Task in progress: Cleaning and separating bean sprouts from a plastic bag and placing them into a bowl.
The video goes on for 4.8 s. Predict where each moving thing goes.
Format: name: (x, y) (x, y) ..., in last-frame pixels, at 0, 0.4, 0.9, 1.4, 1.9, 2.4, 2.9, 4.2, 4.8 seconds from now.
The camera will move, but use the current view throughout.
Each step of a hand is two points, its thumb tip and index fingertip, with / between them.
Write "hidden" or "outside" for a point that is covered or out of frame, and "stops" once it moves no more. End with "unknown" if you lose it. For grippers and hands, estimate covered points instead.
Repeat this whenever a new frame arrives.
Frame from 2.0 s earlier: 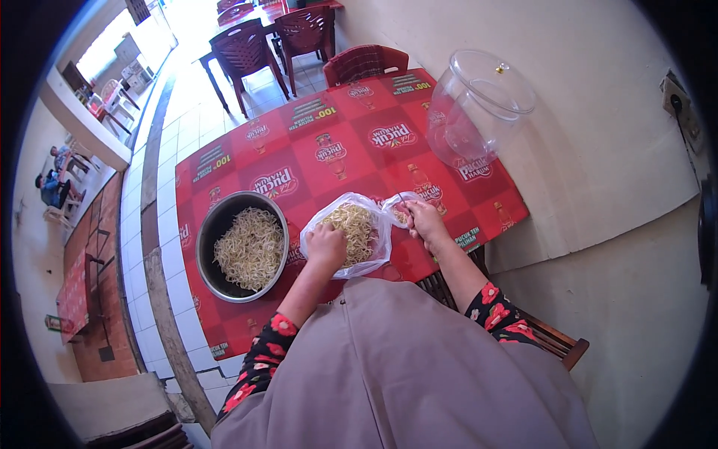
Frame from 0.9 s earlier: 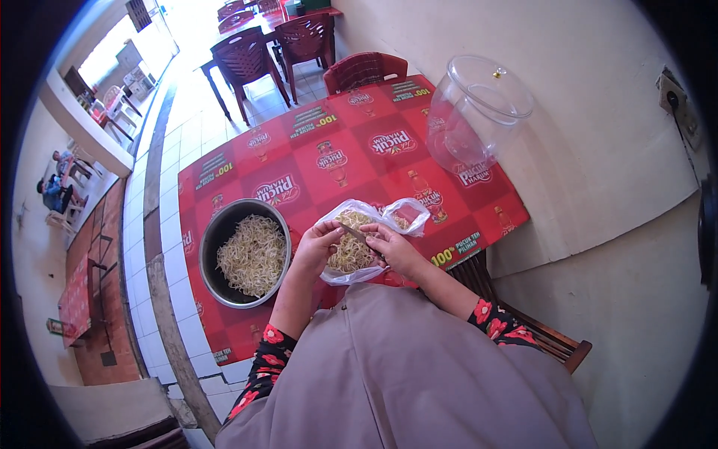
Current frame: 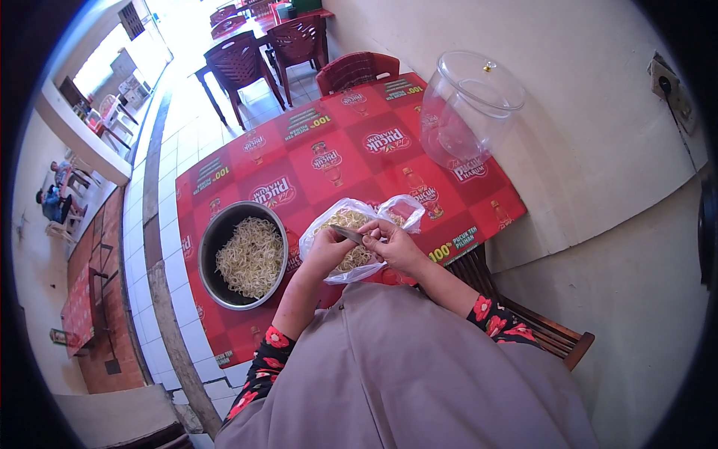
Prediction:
small kitchen knife: (361, 239) (378, 227) (405, 213) (406, 244) (402, 251) (360, 237) (369, 235) (395, 220) (390, 224)
bean sprout: (355, 237) (367, 236) (252, 265) hidden hidden hidden hidden hidden hidden
bean sprout: hidden hidden hidden hidden hidden (338, 233) (350, 228) stops
left hand: (359, 238)/(361, 237) (367, 246)/(364, 243) (255, 263)/(252, 260) (306, 244)/(306, 239) (345, 239)/(341, 237) (341, 237)/(342, 242) (342, 228)/(346, 230) (362, 234)/(351, 223) (357, 230)/(348, 221)
right hand: (365, 239)/(360, 234) (378, 226)/(377, 226) (405, 204)/(402, 205) (401, 207)/(397, 220) (393, 221)/(387, 233) (361, 235)/(360, 235) (368, 233)/(366, 235) (393, 212)/(392, 216) (379, 211)/(381, 225)

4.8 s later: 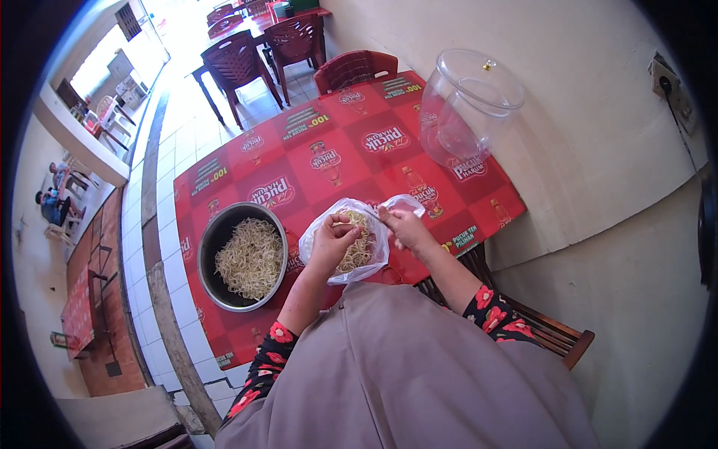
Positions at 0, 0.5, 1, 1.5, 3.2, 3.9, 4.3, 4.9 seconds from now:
small kitchen knife: (392, 223) (379, 225) (383, 224) (386, 222) (394, 241) (403, 243) (363, 237) (368, 235)
left hand: (358, 230)/(349, 221) (356, 230)/(346, 221) (357, 229)/(356, 222) (360, 234)/(356, 229) (286, 248)/(282, 234) (356, 241)/(351, 237) (352, 239)/(351, 239) (363, 238)/(366, 235)
right hand: (380, 211)/(382, 225) (362, 240)/(366, 239) (364, 235)/(366, 236) (368, 230)/(372, 232) (376, 222)/(374, 226) (385, 225)/(383, 226) (365, 241)/(358, 228) (372, 237)/(370, 232)

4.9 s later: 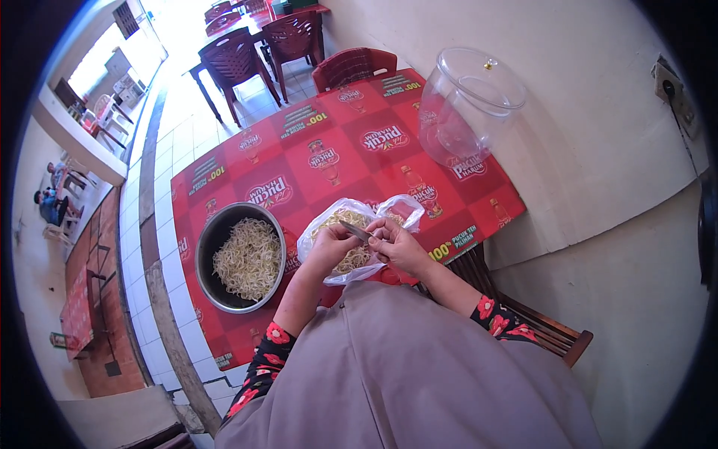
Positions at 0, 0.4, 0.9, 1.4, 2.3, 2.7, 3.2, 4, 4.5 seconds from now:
small kitchen knife: (367, 237) (387, 220) (397, 228) (380, 225) (392, 235) (387, 250) (370, 237) (405, 212) (399, 235)
bean sprout: (359, 238) (369, 228) (360, 222) (362, 228) (365, 235) (364, 232) (364, 236) (250, 266) hidden
left hand: (361, 240)/(364, 236) (372, 233)/(373, 232) (360, 223)/(363, 224) (356, 226)/(359, 226) (364, 240)/(368, 238) (360, 232)/(364, 235) (365, 236)/(370, 235) (255, 268)/(248, 263) (333, 251)/(331, 248)
right hand: (370, 239)/(368, 234) (389, 219)/(388, 217) (388, 210)/(385, 218) (368, 232)/(369, 236) (369, 237)/(369, 238) (376, 230)/(368, 232) (374, 237)/(371, 233) (407, 203)/(404, 207) (396, 221)/(390, 229)

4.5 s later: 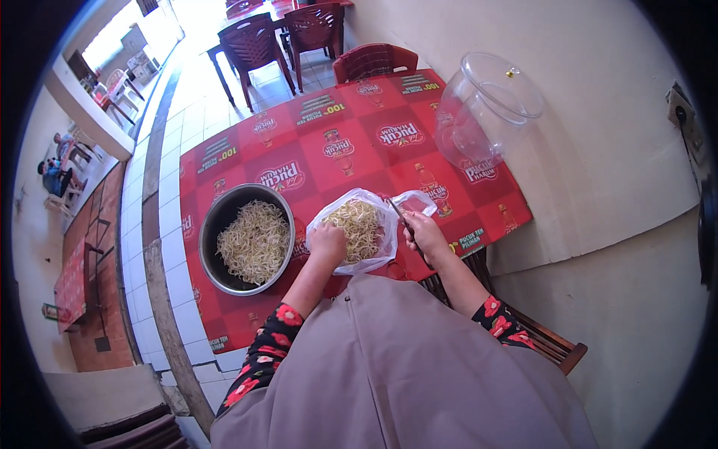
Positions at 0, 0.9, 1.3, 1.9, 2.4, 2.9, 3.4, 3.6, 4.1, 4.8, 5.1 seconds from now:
small kitchen knife: (409, 230) (379, 237) (379, 237) (413, 211) (421, 234) (416, 245) (368, 233) (372, 233) (381, 233) (420, 208) (418, 233)
bean sprout: hidden (350, 224) (365, 228) (296, 231) hidden hidden hidden hidden hidden hidden hidden
bean sprout: hidden hidden hidden hidden hidden hidden (353, 229) (361, 229) (372, 228) (257, 241) hidden
left hand: (341, 240)/(338, 237) (351, 229)/(348, 221) (370, 234)/(360, 218) (302, 234)/(293, 228) (311, 244)/(306, 232) (329, 240)/(326, 236) (352, 222)/(353, 217) (359, 225)/(360, 216) (373, 227)/(374, 220) (264, 249)/(256, 242) (296, 244)/(289, 231)
right hand: (407, 215)/(401, 223) (377, 228)/(372, 223) (380, 233)/(377, 232) (413, 203)/(408, 206) (424, 201)/(412, 213) (414, 213)/(404, 224) (369, 239)/(365, 224) (373, 235)/(371, 222) (379, 232)/(380, 225) (421, 196)/(417, 201) (423, 207)/(408, 220)

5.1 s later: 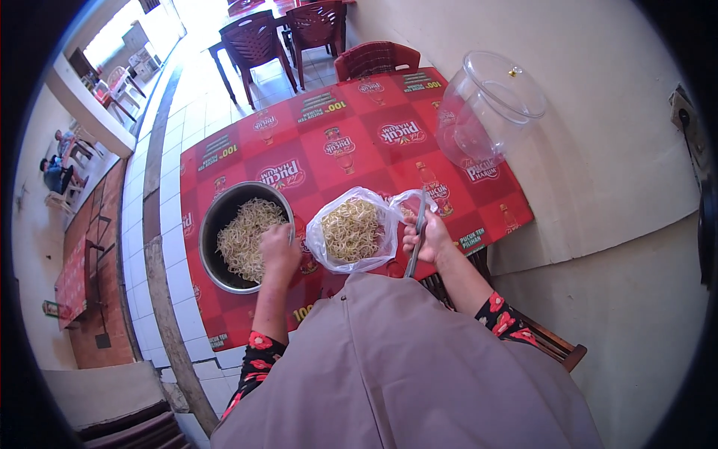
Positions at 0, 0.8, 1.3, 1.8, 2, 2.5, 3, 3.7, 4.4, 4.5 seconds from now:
small kitchen knife: (418, 232) (401, 249) (398, 250) (394, 246) (381, 237) (370, 240) (389, 238) (414, 204) (415, 228) (414, 230)
bean sprout: hidden hidden (346, 231) (347, 231) (348, 228) (353, 231) (377, 231) (257, 239) hidden hidden
left hand: (296, 242)/(290, 229) (340, 247)/(337, 242) (344, 236)/(339, 236) (347, 234)/(341, 233) (349, 231)/(345, 228) (358, 235)/(349, 207) (378, 237)/(366, 200) (261, 246)/(259, 243) (341, 236)/(335, 234) (338, 235)/(334, 235)
right hand: (425, 206)/(409, 219) (397, 221)/(388, 231) (392, 224)/(385, 230) (384, 225)/(383, 230) (377, 234)/(377, 229) (371, 243)/(366, 229) (386, 239)/(383, 229) (418, 197)/(416, 195) (415, 211)/(406, 219) (413, 212)/(404, 219)

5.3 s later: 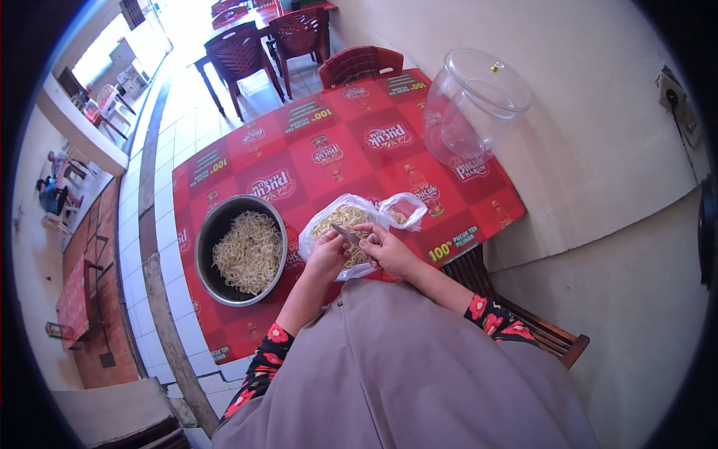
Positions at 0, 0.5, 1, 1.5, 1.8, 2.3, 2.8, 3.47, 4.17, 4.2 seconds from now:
small kitchen knife: (359, 242) (364, 240) (394, 219) (402, 209) (404, 212) (406, 225) (368, 241) (371, 245) (408, 210) (407, 210)
bean sprout: (344, 239) (360, 241) (329, 236) (243, 263) hidden hidden hidden hidden hidden hidden
bean sprout: hidden hidden hidden hidden hidden hidden (350, 234) (361, 240) (296, 243) (289, 244)
left hand: (343, 231)/(346, 228) (358, 237)/(363, 233) (327, 235)/(331, 235) (248, 263)/(242, 261) (267, 255)/(259, 247) (336, 253)/(336, 250) (344, 236)/(346, 233) (366, 243)/(366, 237) (299, 247)/(297, 243) (293, 248)/(292, 244)
right hand: (360, 242)/(356, 231) (365, 240)/(365, 235) (394, 214)/(393, 214) (407, 206)/(402, 201) (407, 207)/(404, 208) (406, 215)/(404, 221) (369, 237)/(363, 234) (372, 241)/(372, 240) (409, 203)/(405, 206) (408, 203)/(404, 207)

